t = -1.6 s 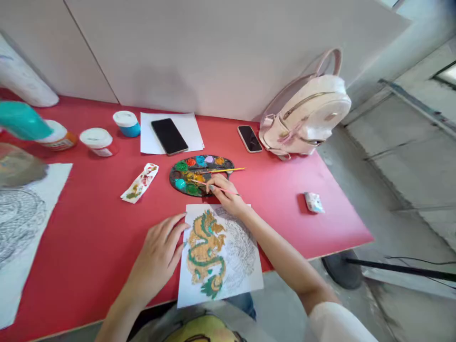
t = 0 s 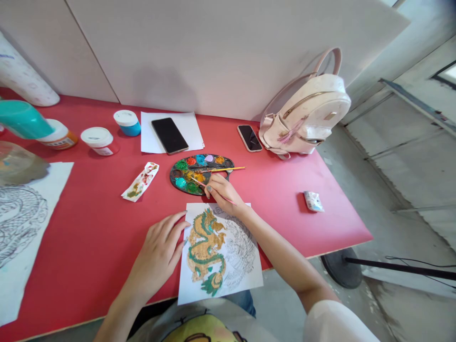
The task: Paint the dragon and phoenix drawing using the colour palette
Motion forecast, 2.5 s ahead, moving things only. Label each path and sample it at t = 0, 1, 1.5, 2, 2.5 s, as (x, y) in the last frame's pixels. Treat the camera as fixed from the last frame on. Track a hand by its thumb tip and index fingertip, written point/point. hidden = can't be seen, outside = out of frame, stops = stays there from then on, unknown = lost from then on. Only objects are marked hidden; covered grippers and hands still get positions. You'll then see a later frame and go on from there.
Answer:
pink paintbrush: (213, 191) (245, 205) (233, 244) stops
right hand: (209, 187)/(210, 200) (238, 198)/(229, 206) (223, 239)/(214, 247) (227, 239)/(216, 250) (230, 238)/(218, 251)

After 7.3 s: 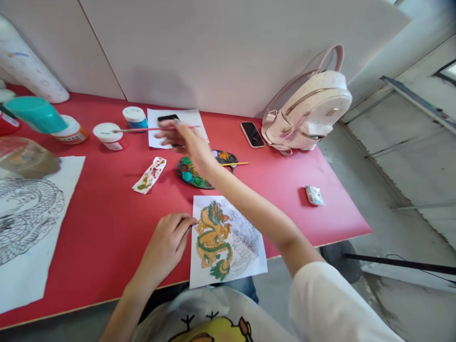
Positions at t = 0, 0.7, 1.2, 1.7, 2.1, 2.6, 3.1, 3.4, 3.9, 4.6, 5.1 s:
pink paintbrush: (152, 129) (222, 171) (222, 173) (221, 174) (224, 172) (223, 172) (220, 172) (223, 172) (220, 172) (222, 171) (228, 167)
right hand: (187, 116)/(174, 131) (231, 164)/(221, 176) (227, 171)/(216, 179) (227, 171)/(216, 179) (227, 170)/(216, 179) (226, 170)/(215, 178) (225, 171)/(215, 179) (227, 170)/(217, 179) (226, 170)/(216, 179) (228, 166)/(219, 175) (234, 163)/(224, 168)

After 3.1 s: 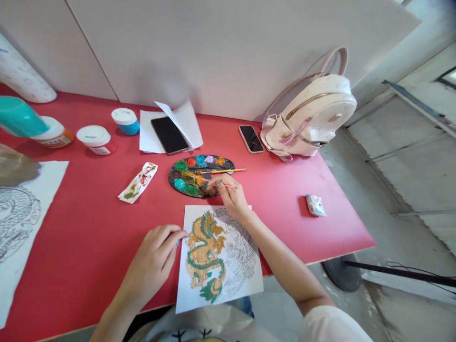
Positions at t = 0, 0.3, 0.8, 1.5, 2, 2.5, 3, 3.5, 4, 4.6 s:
pink paintbrush: (215, 182) (218, 182) (215, 183) (217, 181) (224, 177) (221, 183) (243, 223) (244, 214) (231, 201) (226, 194)
right hand: (220, 182)/(209, 189) (222, 181)/(211, 190) (221, 181)/(210, 189) (223, 176)/(214, 184) (230, 173)/(219, 177) (226, 178)/(216, 185) (249, 213)/(239, 225) (252, 207)/(241, 215) (236, 210)/(224, 208) (229, 218)/(219, 195)

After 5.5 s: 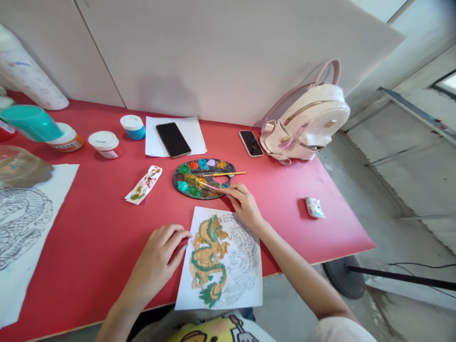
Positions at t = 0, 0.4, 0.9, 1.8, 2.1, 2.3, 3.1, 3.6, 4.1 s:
pink paintbrush: (222, 191) (223, 193) (224, 193) (226, 194) (226, 192) (226, 193) (228, 191) (228, 190) (255, 198)
right hand: (230, 194)/(217, 190) (234, 197)/(219, 191) (233, 197)/(218, 193) (235, 196)/(221, 191) (236, 196)/(222, 191) (237, 195)/(223, 190) (238, 196)/(223, 190) (239, 196)/(225, 190) (256, 202)/(247, 198)

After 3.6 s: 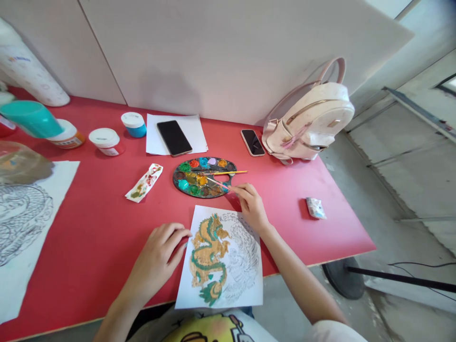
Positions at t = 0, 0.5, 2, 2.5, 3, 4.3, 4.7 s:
pink paintbrush: (229, 189) (256, 198) (234, 242) (232, 246) (235, 242) (239, 240) (232, 242)
right hand: (240, 195)/(226, 189) (257, 202)/(248, 198) (237, 241)/(220, 249) (239, 241)/(220, 251) (240, 238)/(223, 248) (246, 235)/(229, 247) (237, 239)/(221, 245)

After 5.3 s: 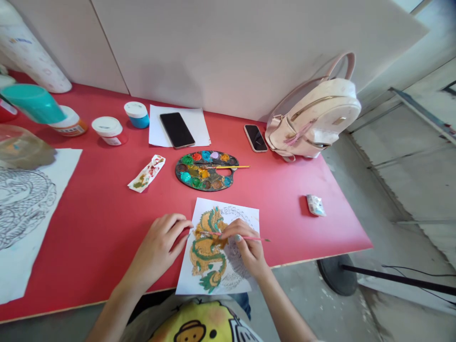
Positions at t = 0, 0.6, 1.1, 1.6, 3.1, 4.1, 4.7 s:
pink paintbrush: (232, 237) (232, 236) (238, 236) (244, 237) (232, 239) (232, 238) (240, 237)
right hand: (238, 232)/(219, 238) (238, 234)/(219, 240) (244, 233)/(225, 242) (248, 234)/(231, 245) (242, 234)/(224, 248) (243, 231)/(225, 247) (245, 229)/(228, 247)

